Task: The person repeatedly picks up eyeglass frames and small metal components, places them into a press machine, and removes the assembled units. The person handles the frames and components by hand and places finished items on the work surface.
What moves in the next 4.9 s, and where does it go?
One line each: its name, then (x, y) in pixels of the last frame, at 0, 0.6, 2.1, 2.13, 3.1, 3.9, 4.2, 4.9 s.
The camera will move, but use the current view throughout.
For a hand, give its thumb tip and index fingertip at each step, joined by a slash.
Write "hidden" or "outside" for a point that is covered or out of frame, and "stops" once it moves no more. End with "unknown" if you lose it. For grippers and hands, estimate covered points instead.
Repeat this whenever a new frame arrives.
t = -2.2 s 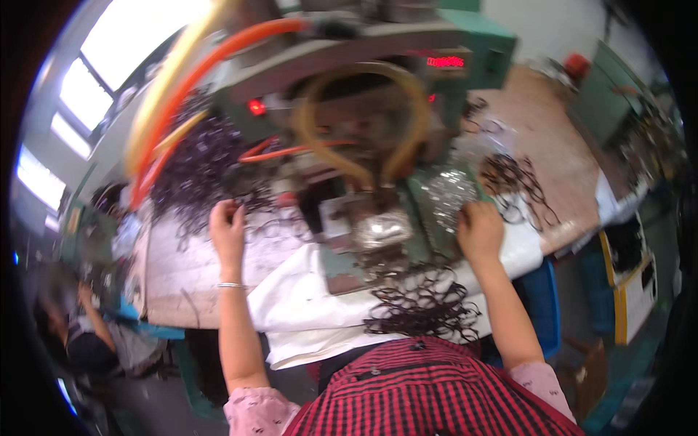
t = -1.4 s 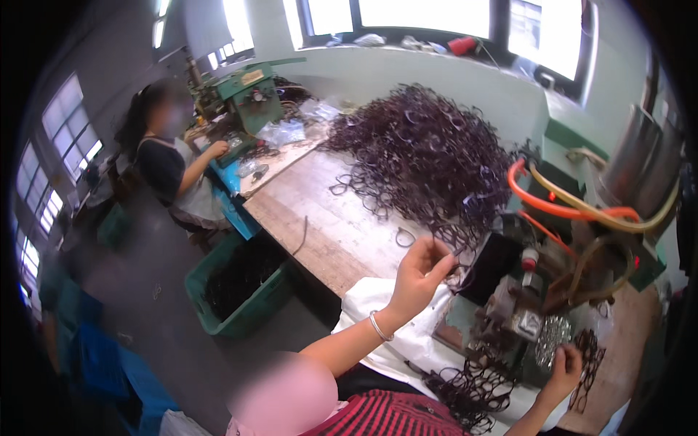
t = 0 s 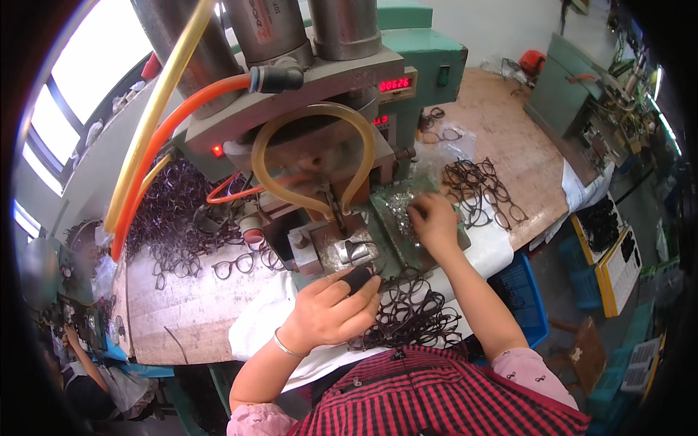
dark eyeglass frame: (232, 266) (232, 266) (248, 253) (269, 269) (362, 277) (362, 277) hidden hidden
dark eyeglass frame: hidden hidden hidden hidden (260, 253) (241, 261) (217, 238) (221, 220)
small silver metal component: hidden hidden hidden hidden (422, 214) (355, 228) (351, 237) (346, 237)
left hand: (370, 295)/(371, 299) (302, 310)/(305, 300) (259, 256)/(256, 253) (283, 273)/(282, 269) (242, 270)/(234, 264) (223, 259)/(224, 260) (227, 255)/(226, 248) (219, 234)/(221, 230)
right hand: (414, 209)/(416, 202) (412, 208)/(418, 202) (365, 247)/(370, 211) (378, 241)/(382, 210) (425, 216)/(424, 209) (362, 231)/(361, 201) (356, 237)/(360, 194) (354, 238)/(364, 186)

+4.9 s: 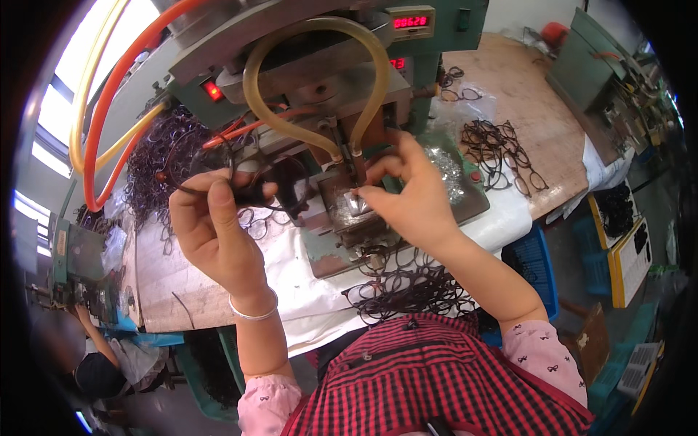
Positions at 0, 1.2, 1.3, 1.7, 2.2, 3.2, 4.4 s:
dark eyeglass frame: (218, 169) (231, 167) (234, 177) (379, 236) (379, 229) (379, 229) hidden
dark eyeglass frame: (267, 223) (267, 223) (267, 223) (267, 223) (267, 223) (269, 236) (396, 258)
left hand: (216, 185)/(219, 180) (218, 185)/(223, 179) (228, 192)/(235, 190) (378, 254)/(385, 256) (292, 270)/(290, 259) (267, 238)/(270, 235) (390, 237)/(404, 241)
right hand: (366, 191)/(378, 136) (362, 195)/(376, 159) (371, 208)/(378, 165) (438, 170)/(442, 161) (445, 166)/(444, 159) (378, 189)/(379, 162) (453, 164)/(452, 159)

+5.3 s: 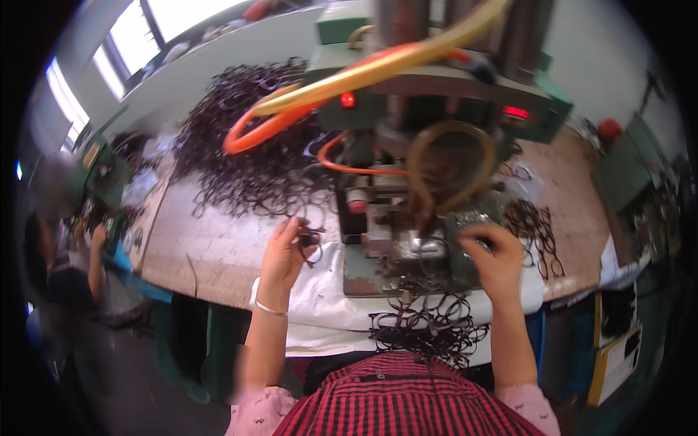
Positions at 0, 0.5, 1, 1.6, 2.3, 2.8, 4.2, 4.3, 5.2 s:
dark eyeglass frames: (309, 238) (302, 247) (428, 304) (432, 289) (420, 315) (425, 315) hidden hidden hidden
bunch of dark eyeglass frames: hidden hidden hidden hidden hidden hidden (248, 193) (246, 198) (302, 205)
left hand: (293, 218)/(303, 223) (311, 252)/(302, 236) (422, 297)/(429, 293) (419, 310)/(425, 282) (413, 338)/(410, 335) (427, 321)/(441, 318) (274, 206)/(268, 206) (255, 202)/(248, 205) (285, 210)/(301, 193)
right hand: (465, 244)/(464, 233) (429, 232)/(442, 199) (482, 251)/(487, 242) (492, 237)/(493, 233) (485, 263)/(488, 257) (429, 234)/(445, 200) (489, 243)/(491, 236) (482, 239)/(484, 231) (429, 231)/(444, 200)

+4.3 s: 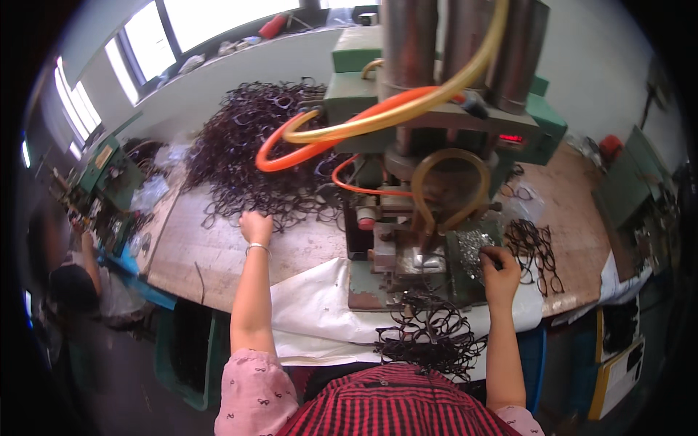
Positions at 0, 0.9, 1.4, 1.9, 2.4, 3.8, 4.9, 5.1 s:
bunch of dark eyeglass frames: (260, 213) (318, 222) (362, 331) (424, 315) (426, 312) (399, 332) (424, 301) (422, 298)
left hand: (267, 217)/(260, 220) (301, 226)/(316, 211) (365, 340)/(381, 357) (428, 283)/(440, 305) (333, 278)/(345, 282) (391, 341)/(390, 331) (433, 287)/(438, 292) (431, 287)/(435, 291)
right hand: (484, 259)/(486, 251) (432, 250)/(446, 222) (480, 276)/(487, 262) (490, 256)/(492, 253) (491, 263)/(492, 256) (431, 258)/(441, 228) (495, 253)/(496, 249) (491, 258)/(493, 256)

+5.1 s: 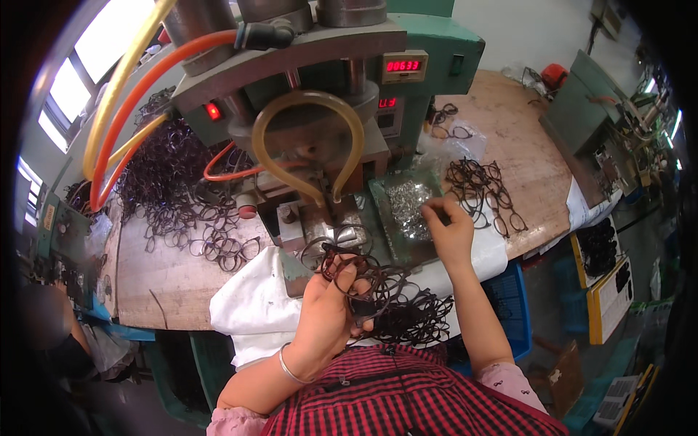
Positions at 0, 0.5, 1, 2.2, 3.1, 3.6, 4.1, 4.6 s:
bunch of dark eyeglass frames: (354, 272) (349, 287) (347, 290) (192, 216) (343, 265) (340, 259) (340, 259) hidden
dark eyeglass frame: hidden hidden hidden hidden hidden hidden (226, 246) (221, 198)
left hand: (352, 263)/(361, 266) (357, 323)/(376, 296) (329, 297)/(344, 304) (234, 232)/(235, 207) (352, 260)/(376, 277) (205, 242)/(202, 242) (224, 227)/(225, 231) (218, 225)/(214, 218)
right hand: (427, 209)/(429, 206) (417, 211)/(417, 204) (358, 213)/(364, 187) (342, 228)/(355, 192) (405, 212)/(405, 201) (407, 198)/(410, 193) (415, 236)/(414, 225) (339, 227)/(349, 182)

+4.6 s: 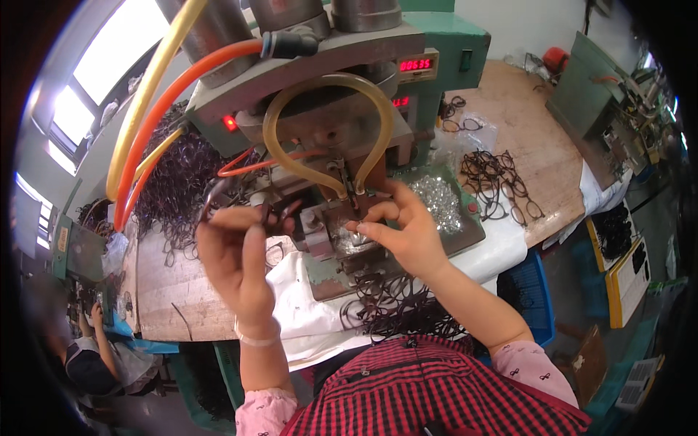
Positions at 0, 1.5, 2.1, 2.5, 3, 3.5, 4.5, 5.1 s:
dark eyeglass frame: (245, 207) (374, 258) (374, 258) (374, 258) hidden hidden hidden hidden
dark eyeglass frame: hidden hidden (228, 259) (245, 251) (358, 277) (377, 266) (390, 257) hidden
dark eyeglass frame: hidden hidden hidden hidden hidden hidden (221, 243) (241, 210)
left hand: (244, 235)/(239, 228) (200, 276)/(190, 272) (217, 245)/(222, 249) (233, 250)/(233, 250) (349, 287)/(342, 290) (381, 284)/(377, 286) (224, 238)/(223, 239) (258, 228)/(239, 217)
right hand: (363, 227)/(368, 182) (434, 201)/(434, 193) (416, 229)/(415, 214) (369, 224)/(375, 182) (445, 232)/(450, 220) (422, 216)/(421, 210) (433, 233)/(430, 224) (362, 225)/(379, 180)

